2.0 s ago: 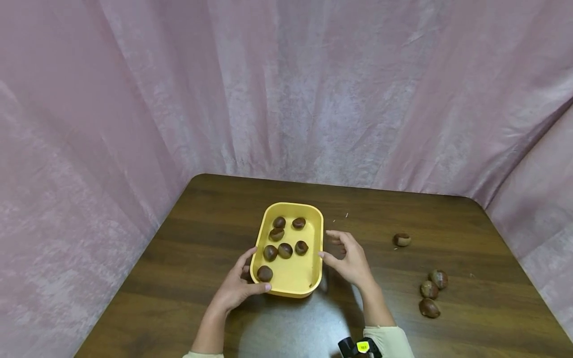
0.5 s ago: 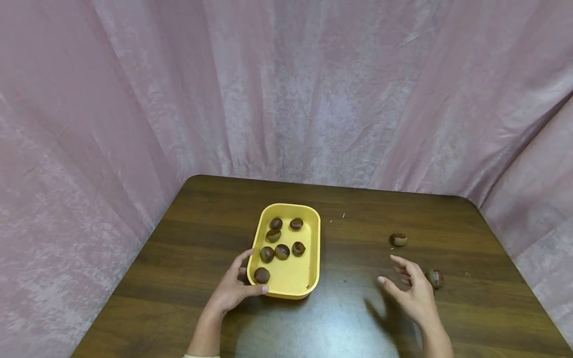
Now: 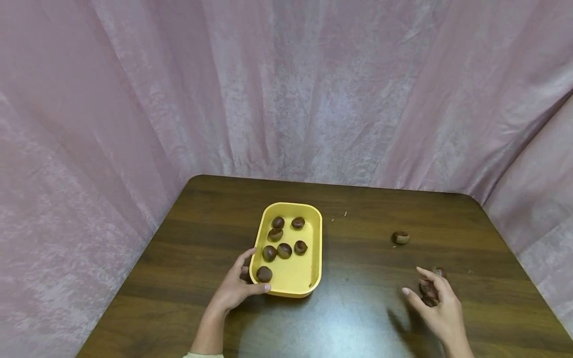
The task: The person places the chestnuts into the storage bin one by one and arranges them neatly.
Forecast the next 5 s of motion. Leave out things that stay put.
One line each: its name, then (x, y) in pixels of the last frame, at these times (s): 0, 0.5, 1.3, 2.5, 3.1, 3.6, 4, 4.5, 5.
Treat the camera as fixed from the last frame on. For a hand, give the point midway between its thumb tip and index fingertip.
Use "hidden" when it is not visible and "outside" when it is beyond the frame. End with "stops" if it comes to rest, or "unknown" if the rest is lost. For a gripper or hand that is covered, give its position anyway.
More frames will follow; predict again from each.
brown chestnut: (429, 305) (429, 305) (430, 305) (419, 285) (383, 264) (365, 251) (346, 246) (332, 233) (314, 225)
right hand: (406, 278) (426, 292) (427, 297) (413, 279) (378, 261) (359, 250) (341, 246) (327, 234) (310, 226)

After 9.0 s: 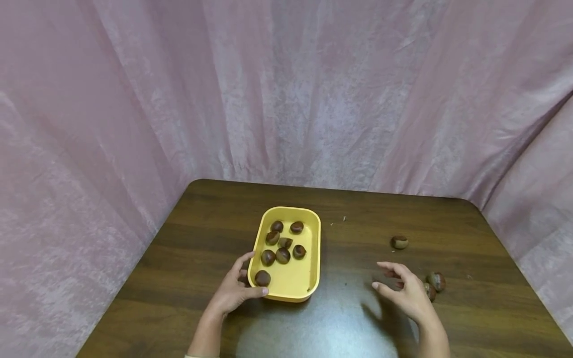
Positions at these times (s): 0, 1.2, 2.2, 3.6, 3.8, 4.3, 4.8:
brown chestnut: (430, 291) (430, 291) (427, 290) (405, 278) (394, 276) (369, 269) (350, 261)
right hand: (371, 271) (430, 286) (426, 287) (398, 273) (387, 272) (364, 268) (344, 260)

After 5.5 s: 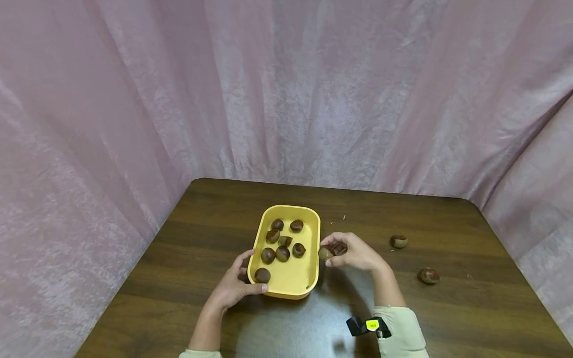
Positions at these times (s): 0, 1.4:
brown chestnut: (325, 254) (283, 252)
right hand: (320, 254) (281, 251)

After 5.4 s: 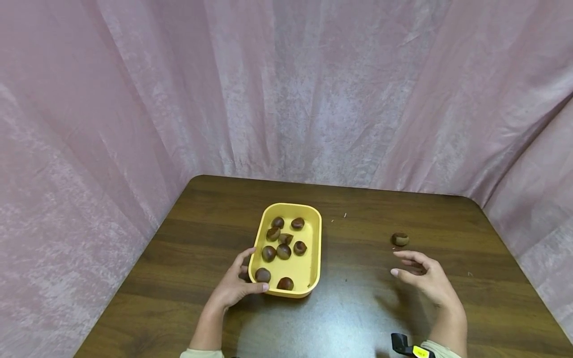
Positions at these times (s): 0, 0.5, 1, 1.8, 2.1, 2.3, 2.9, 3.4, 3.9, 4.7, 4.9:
brown chestnut: (430, 274) (430, 274) (430, 274) (428, 273) (428, 274) (431, 275) (419, 270) (400, 260) (377, 252) (347, 240) (339, 240)
right hand: (390, 261) (415, 262) (429, 266) (425, 268) (426, 270) (426, 270) (412, 267) (394, 257) (373, 250) (342, 242) (334, 241)

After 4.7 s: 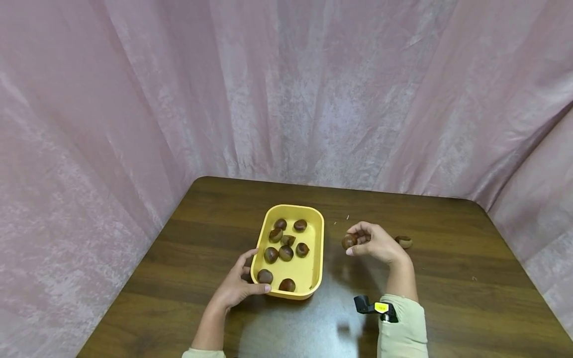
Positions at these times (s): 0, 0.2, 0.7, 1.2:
brown chestnut: (350, 242) (342, 241) (322, 243) (305, 246)
right hand: (344, 244) (336, 243) (318, 244) (303, 245)

